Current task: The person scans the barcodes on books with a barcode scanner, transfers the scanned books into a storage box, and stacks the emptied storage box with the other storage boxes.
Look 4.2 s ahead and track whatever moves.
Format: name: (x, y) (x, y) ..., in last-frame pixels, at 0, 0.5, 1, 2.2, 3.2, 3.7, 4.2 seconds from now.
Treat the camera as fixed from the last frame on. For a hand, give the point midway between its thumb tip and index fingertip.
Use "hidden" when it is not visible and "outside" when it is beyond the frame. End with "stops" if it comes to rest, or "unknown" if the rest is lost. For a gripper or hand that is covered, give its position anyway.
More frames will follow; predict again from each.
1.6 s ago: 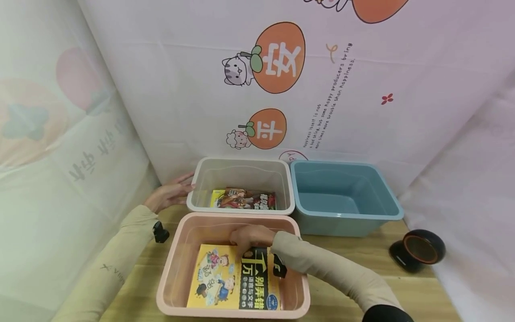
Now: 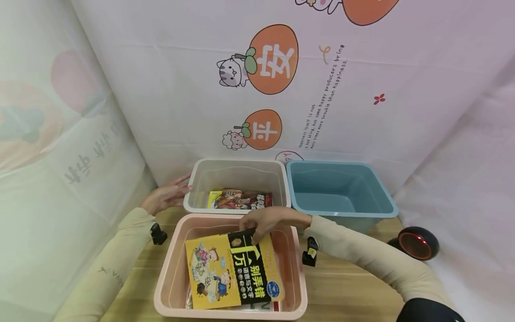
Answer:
yellow and black book: (233, 269) (235, 267) (228, 269) (242, 247) (293, 187) (326, 186) (367, 193)
right hand: (251, 240) (258, 231) (253, 238) (267, 208) (327, 157) (356, 150) (392, 154)

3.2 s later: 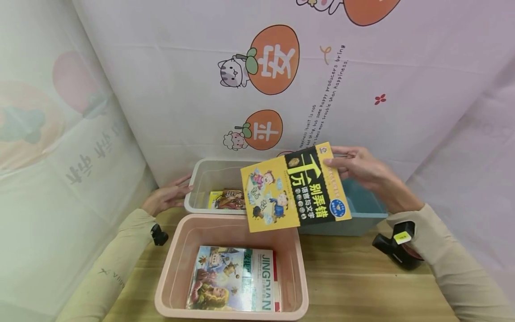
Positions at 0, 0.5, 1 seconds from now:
yellow and black book: (295, 187) (327, 186) (368, 194)
right hand: (328, 157) (357, 150) (393, 154)

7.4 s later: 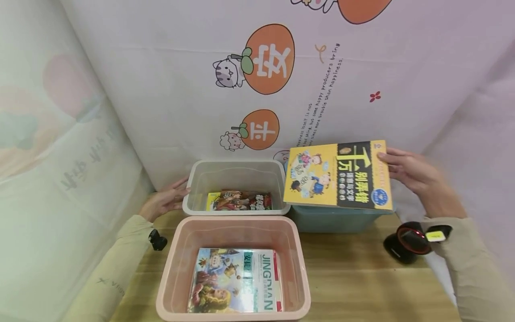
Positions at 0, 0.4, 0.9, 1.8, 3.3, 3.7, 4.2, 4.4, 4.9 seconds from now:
yellow and black book: (338, 176) (295, 172) (265, 176) (238, 196) stops
right hand: (377, 151) (333, 147) (296, 151) (266, 173) (215, 215) (217, 249) (247, 266) (247, 270) (245, 263)

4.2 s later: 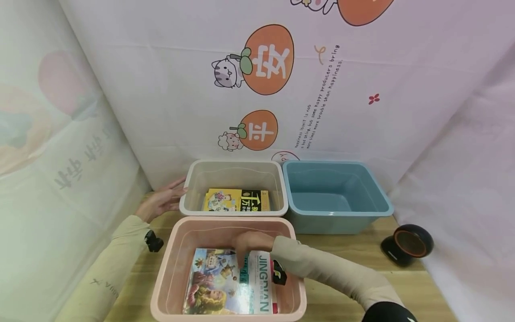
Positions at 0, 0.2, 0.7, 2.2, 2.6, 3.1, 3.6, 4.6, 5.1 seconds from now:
white and teal illustrated JINGDIAN book: (229, 282) (229, 281) (227, 281) (223, 295) (214, 303) (229, 316) outside stops
red book with cream title panel: (275, 307) (275, 307) hidden (200, 276) (202, 290) (223, 299) (227, 299) (225, 281) (221, 292)
right hand: (244, 267) (244, 271) (242, 264) (235, 276) (236, 290) (245, 308) (257, 301) (267, 284) (260, 291)

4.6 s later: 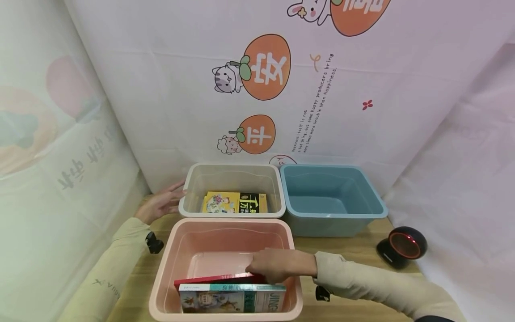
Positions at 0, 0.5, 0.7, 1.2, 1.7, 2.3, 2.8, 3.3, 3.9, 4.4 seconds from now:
red book with cream title panel: (223, 280) (219, 290) (223, 285) (240, 267) (237, 264) (253, 237) (264, 226) (282, 219) (310, 214) (332, 201)
right hand: (264, 283) (258, 288) (257, 284) (259, 250) (261, 239) (277, 215) (286, 201) (303, 189) (328, 176) (354, 166)

